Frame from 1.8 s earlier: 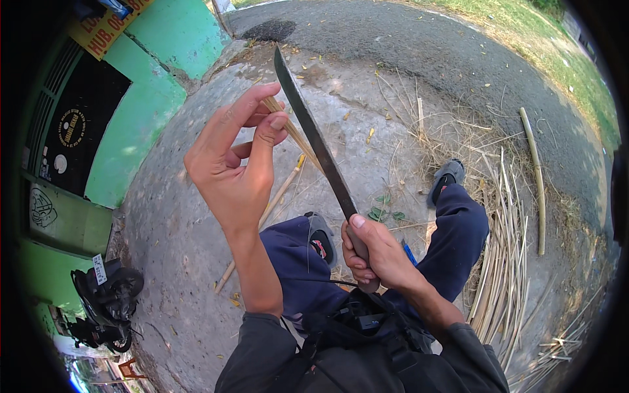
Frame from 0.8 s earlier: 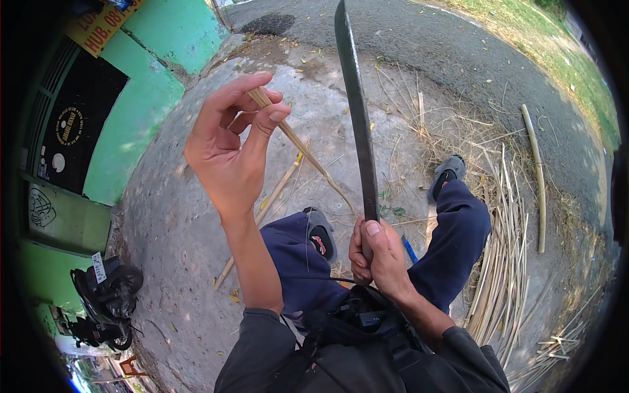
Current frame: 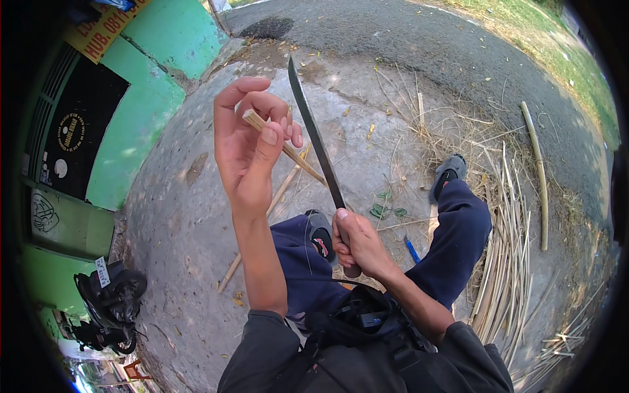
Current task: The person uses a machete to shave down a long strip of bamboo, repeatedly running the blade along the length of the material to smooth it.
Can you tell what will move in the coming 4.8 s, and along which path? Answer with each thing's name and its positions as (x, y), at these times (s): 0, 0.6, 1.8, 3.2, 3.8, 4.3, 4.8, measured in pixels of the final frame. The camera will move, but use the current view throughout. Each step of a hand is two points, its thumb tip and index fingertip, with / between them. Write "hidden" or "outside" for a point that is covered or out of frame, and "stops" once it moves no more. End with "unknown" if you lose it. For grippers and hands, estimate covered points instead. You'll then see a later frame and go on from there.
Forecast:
long dark machete: (325, 165) (321, 163) (324, 180) (370, 241) (399, 210) (448, 170) (431, 180)
long thin bamboo strip: (303, 163) (312, 171) (300, 177) (303, 177) (233, 200) (246, 262) (362, 215)
left hand: (273, 113)/(270, 91) (212, 134)/(265, 150) (192, 156)/(241, 162) (181, 136)/(224, 149) (135, 173)/(189, 169) (144, 187)/(207, 165) (310, 100)/(360, 105)
right hand: (341, 209)/(342, 236) (336, 211)/(340, 234) (336, 210)/(341, 228) (374, 255)/(377, 268) (392, 238)/(397, 249) (431, 223)/(431, 237) (429, 240)/(416, 255)

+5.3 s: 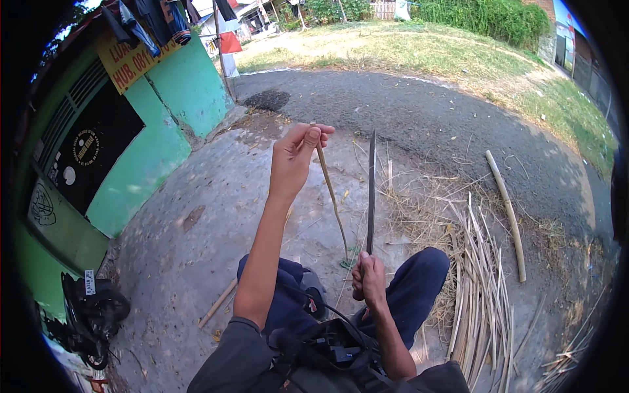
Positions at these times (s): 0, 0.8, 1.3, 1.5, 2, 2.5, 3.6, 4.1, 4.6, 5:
long dark machete: (371, 209) (410, 146) (413, 181) (378, 204) (328, 213) (320, 217) (376, 193) (398, 192) (357, 217) (322, 203)
long thin bamboo strip: (330, 189) (304, 141) (294, 203) (284, 222) (298, 234) (292, 214) (273, 230) (281, 199) (280, 191) (280, 183)
left hand: (316, 128)/(328, 135) (321, 119)/(319, 110) (307, 170)/(309, 159) (289, 195)/(289, 187) (303, 221)/(294, 216) (271, 223)/(285, 227) (261, 194)/(281, 208) (269, 148)/(284, 166) (256, 191)/(264, 193) (257, 194)/(265, 193)
right hand: (363, 253)/(360, 265) (375, 188)/(380, 195) (371, 252)/(379, 257) (351, 271)/(359, 277) (329, 270)/(337, 274) (332, 272)/(341, 271) (359, 264)/(369, 269) (374, 263)/(382, 268) (351, 275)/(361, 277) (332, 269)/(344, 271)

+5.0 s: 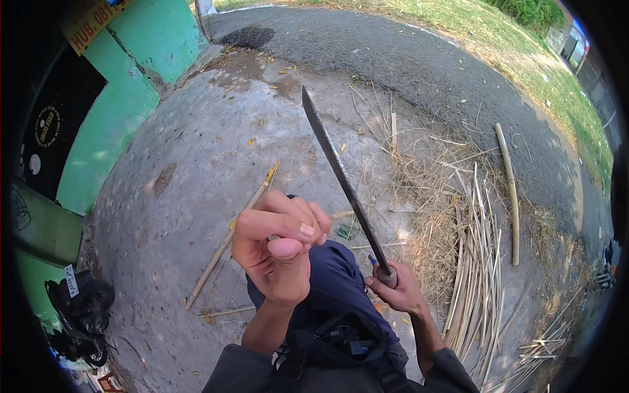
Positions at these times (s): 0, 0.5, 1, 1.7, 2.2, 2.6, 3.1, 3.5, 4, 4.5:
long dark machete: (346, 187) (299, 198) (305, 193) (302, 204) (309, 204) (310, 197) (310, 191) (298, 216) (304, 213) (300, 211)
long thin bamboo strip: (334, 215) (324, 224) (318, 226) (332, 242) (329, 245) (329, 243) (337, 250) (341, 248) (343, 247) (336, 249)
left hand: (289, 252)/(296, 232) (242, 276)/(278, 260) (220, 289)/(266, 274) (252, 323)/(275, 299) (279, 321)/(270, 296) (276, 320)/(271, 293) (293, 340)/(295, 318) (286, 335)/(296, 315) (287, 358)/(282, 310) (303, 338)/(280, 305)
right hand: (365, 283)/(378, 282) (344, 273)/(355, 271) (337, 263)/(347, 262) (348, 282)/(357, 279) (349, 274)/(352, 270) (346, 268)/(348, 264) (358, 264)/(362, 260) (353, 280)/(359, 275) (356, 280)/(359, 275) (355, 280)/(354, 272)

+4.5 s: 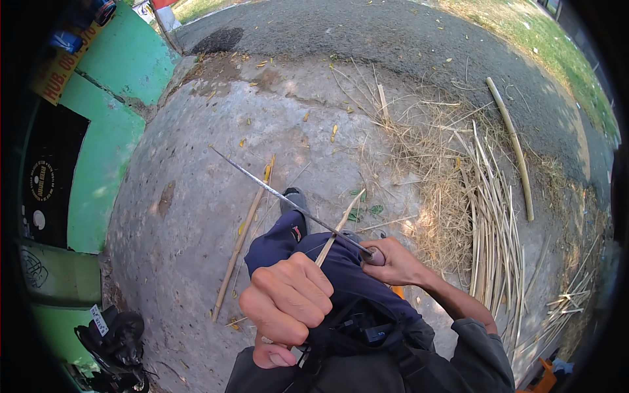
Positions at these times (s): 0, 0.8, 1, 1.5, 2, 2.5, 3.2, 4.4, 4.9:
long dark machete: (297, 206) (328, 181) (346, 169) (399, 88) (378, 73) (360, 128) (319, 134) (323, 145) (309, 142)
long thin bamboo strip: (323, 254) (297, 241) (290, 237) (272, 228) (288, 156) (301, 155) (276, 171) (278, 170) (266, 167)
left hand: (296, 359)/(277, 319) (332, 320)/(306, 292) (348, 279)/(328, 275) (310, 117)/(286, 174) (312, 123)/(326, 142) (267, 136)/(311, 161) (228, 183)/(286, 192) (231, 186)/(289, 191) (215, 171)/(274, 182)
right hand: (366, 268)/(364, 260) (365, 248)/(378, 252) (371, 242)/(383, 249) (367, 178)/(385, 179) (344, 162)/(362, 166) (362, 204)/(369, 218) (349, 190)/(345, 219) (348, 195)/(351, 221) (341, 196)/(346, 223)

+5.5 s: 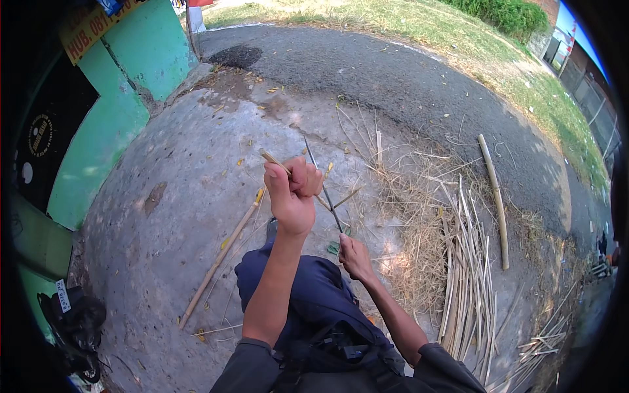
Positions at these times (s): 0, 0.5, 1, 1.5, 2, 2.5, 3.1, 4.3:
long dark machete: (328, 199) (328, 212) (342, 207) (348, 221) (355, 242) (358, 246) (348, 232) (377, 260)
long thin bamboo strip: (313, 193) (317, 192) (322, 191) (314, 182) (311, 169) (290, 157) (284, 179) (286, 175)
right hand: (342, 233)/(344, 253) (344, 242)/(347, 260) (345, 223)/(347, 242) (353, 235)/(354, 253) (358, 250)/(360, 265) (364, 258)/(365, 273) (354, 249)/(354, 264) (379, 270)/(377, 281)

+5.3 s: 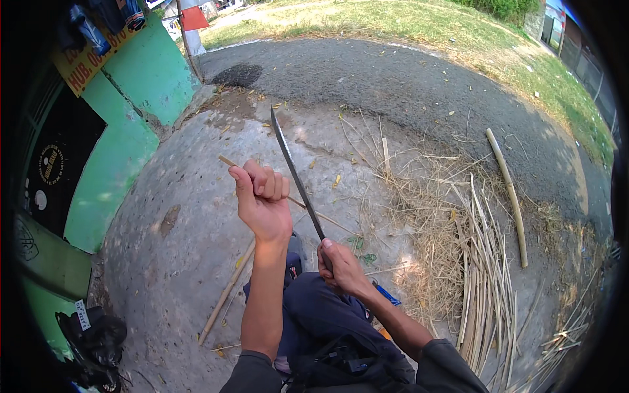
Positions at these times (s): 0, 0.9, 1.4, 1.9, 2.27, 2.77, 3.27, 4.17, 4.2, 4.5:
long dark machete: (303, 192) (293, 180) (293, 183) (334, 197) (354, 180) (371, 178) (394, 172) (353, 155) (350, 155) (366, 155)
long thin bamboo strip: (295, 202) (286, 203) (274, 206) (268, 206) (297, 213) (318, 198) (298, 208) (302, 196) (310, 195) (298, 196)
left hand: (226, 168)/(256, 192) (221, 177)/(251, 200) (216, 182)/(247, 200) (208, 186)/(239, 203) (227, 188)/(264, 206) (300, 206)/(316, 188) (290, 199)/(303, 210) (301, 187)/(305, 190) stops
right hand: (328, 239)/(324, 262) (314, 229)/(315, 253) (314, 235)/(314, 255) (336, 228)/(337, 245) (337, 218)/(348, 224) (341, 215)/(354, 219) (375, 215)/(384, 219) (342, 221)/(354, 224) (339, 220)/(351, 223) (346, 216)/(357, 217)

